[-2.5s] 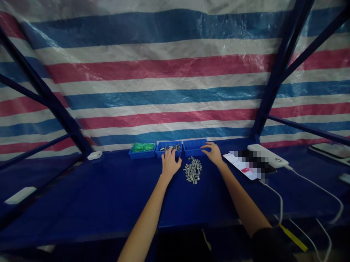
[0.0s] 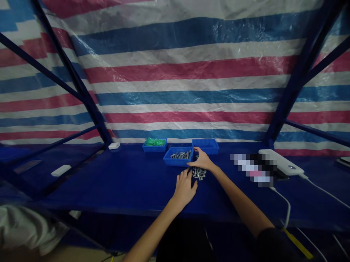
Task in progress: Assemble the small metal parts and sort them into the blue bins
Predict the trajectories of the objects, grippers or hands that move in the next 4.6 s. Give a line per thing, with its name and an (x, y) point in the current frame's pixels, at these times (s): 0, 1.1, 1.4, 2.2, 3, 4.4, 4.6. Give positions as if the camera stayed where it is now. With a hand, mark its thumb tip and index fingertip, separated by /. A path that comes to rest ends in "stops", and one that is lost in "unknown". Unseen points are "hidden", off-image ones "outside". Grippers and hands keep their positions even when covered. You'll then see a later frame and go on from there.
blue plastic bin: (179, 156) (181, 152) (186, 151) (181, 156) (181, 158) (180, 155) (181, 154)
pile of grey metal sleeves: (180, 155) (183, 153) (184, 151) (179, 156) hidden (176, 169) (176, 169)
left hand: (196, 180)/(194, 170) (179, 152)/(174, 146) (180, 150)/(175, 144) (178, 151)/(173, 145) (182, 155)/(179, 148) (181, 156)/(180, 151) (180, 155)/(180, 151)
right hand: (187, 164)/(193, 148) (188, 163)/(194, 143) (189, 163)/(194, 143) (185, 170)/(183, 151) (183, 173)/(179, 155) (188, 169)/(176, 157) (189, 168)/(178, 155)

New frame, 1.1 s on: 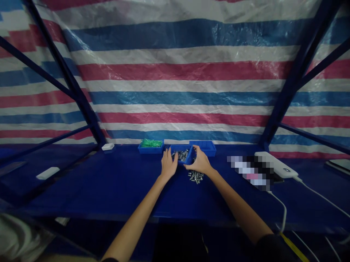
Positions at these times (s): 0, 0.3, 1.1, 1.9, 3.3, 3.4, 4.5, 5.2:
blue plastic bin: (179, 154) (183, 153) (179, 159) (179, 161) (177, 157) (179, 157) (182, 152) (190, 141)
pile of grey metal sleeves: (180, 155) (182, 153) (176, 158) hidden (173, 172) stops
left hand: (176, 154)/(171, 148) (177, 152)/(172, 146) (175, 153)/(170, 147) (179, 157)/(177, 150) (178, 158)/(177, 153) (177, 157)/(177, 153) (175, 156)/(175, 149) (178, 156)/(177, 154)
right hand: (185, 166)/(192, 145) (186, 166)/(191, 145) (182, 173)/(180, 153) (181, 176)/(176, 158) (185, 172)/(173, 160) (186, 170)/(175, 157) (193, 162)/(185, 146) (198, 156)/(195, 138)

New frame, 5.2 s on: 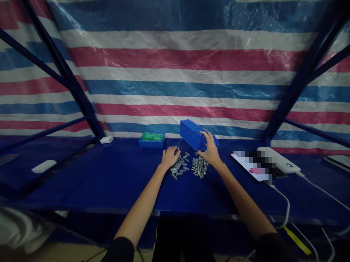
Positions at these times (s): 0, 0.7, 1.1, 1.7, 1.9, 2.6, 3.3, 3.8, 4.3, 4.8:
blue plastic bin: (193, 135) (176, 137) (176, 141) (179, 143) stops
blue plastic bin: (152, 140) (152, 140) (152, 140) (152, 140) (152, 140) (152, 140) (150, 144) (142, 154) (165, 159) (162, 159)
bunch of green plastic bags: (152, 137) (152, 137) (152, 137) (152, 137) (152, 137) (152, 137) (150, 141) (142, 152) (160, 156) (154, 165)
left hand: (180, 151)/(179, 149) (163, 144)/(165, 140) (164, 149)/(163, 140) (163, 148)/(164, 142) (164, 148)/(166, 142) (173, 148)/(174, 143) (157, 151)/(156, 147) (146, 164)/(146, 163) (161, 167)/(160, 167) (156, 163)/(150, 154)
right hand: (201, 151)/(200, 132) (184, 144)/(188, 128) (186, 146)/(191, 132) (191, 147)/(192, 139) (195, 148)/(195, 143) (196, 150)/(196, 143) (198, 149)/(197, 142) (180, 151)/(178, 148) (175, 149)/(164, 156) (162, 170)/(164, 152)

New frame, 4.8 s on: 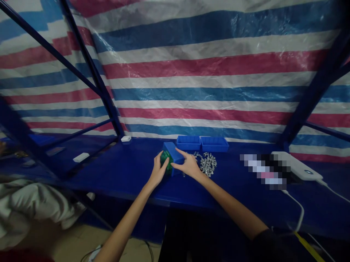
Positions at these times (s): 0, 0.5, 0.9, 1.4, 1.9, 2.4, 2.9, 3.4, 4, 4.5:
blue plastic bin: (173, 157) (169, 154) (170, 153) (177, 145) (173, 146) (160, 133) (162, 137) (163, 141) stops
left hand: (167, 159)/(163, 151) (165, 160)/(161, 153) (159, 161)/(157, 153) (162, 160)/(157, 151) (179, 162)/(181, 157) (167, 142)/(170, 141) (167, 141)/(170, 142) (170, 143)/(172, 143) (199, 189)/(203, 175) (201, 161)/(201, 157)
right hand: (173, 165)/(175, 149) (170, 169)/(168, 160) (172, 168)/(170, 161) (180, 155)/(180, 149) (187, 146)/(187, 141) (194, 143)/(196, 135) (211, 145)/(209, 144) (206, 146)/(204, 145) (206, 153)/(209, 150) (206, 156)/(206, 155)

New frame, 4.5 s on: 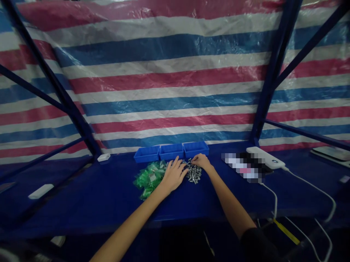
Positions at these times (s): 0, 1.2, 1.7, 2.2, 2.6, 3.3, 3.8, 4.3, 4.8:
left hand: (187, 170)/(187, 165) (188, 161)/(188, 157) (190, 164)/(191, 164) (186, 156)/(186, 158) (184, 153)/(186, 159) (188, 157)/(190, 158) (191, 161)/(191, 158) (183, 153)/(185, 157) (182, 158)/(180, 151)
right hand: (192, 163)/(192, 162) (194, 158)/(194, 154) (193, 162)/(192, 161) (190, 158)/(189, 155) (185, 153)/(186, 148) (192, 154)/(191, 153) (192, 156)/(192, 157) (185, 155)/(185, 153) (193, 151)/(191, 147)

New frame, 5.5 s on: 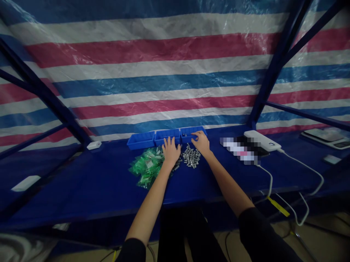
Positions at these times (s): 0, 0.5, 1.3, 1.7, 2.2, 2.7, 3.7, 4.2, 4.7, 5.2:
left hand: (179, 145)/(175, 138) (183, 145)/(184, 145) (182, 139)/(185, 142) (180, 138)/(182, 141) (180, 140)/(181, 141) (180, 141)/(182, 142) (180, 141)/(184, 146) (180, 139)/(182, 145) stops
right hand: (193, 138)/(191, 134) (189, 148)/(187, 146) (184, 138)/(182, 137) (184, 138)/(183, 137) (187, 142)/(186, 140) (191, 148)/(188, 146) (182, 141)/(181, 137) (181, 141)/(181, 140) (187, 136)/(187, 141) (186, 145)/(186, 143)

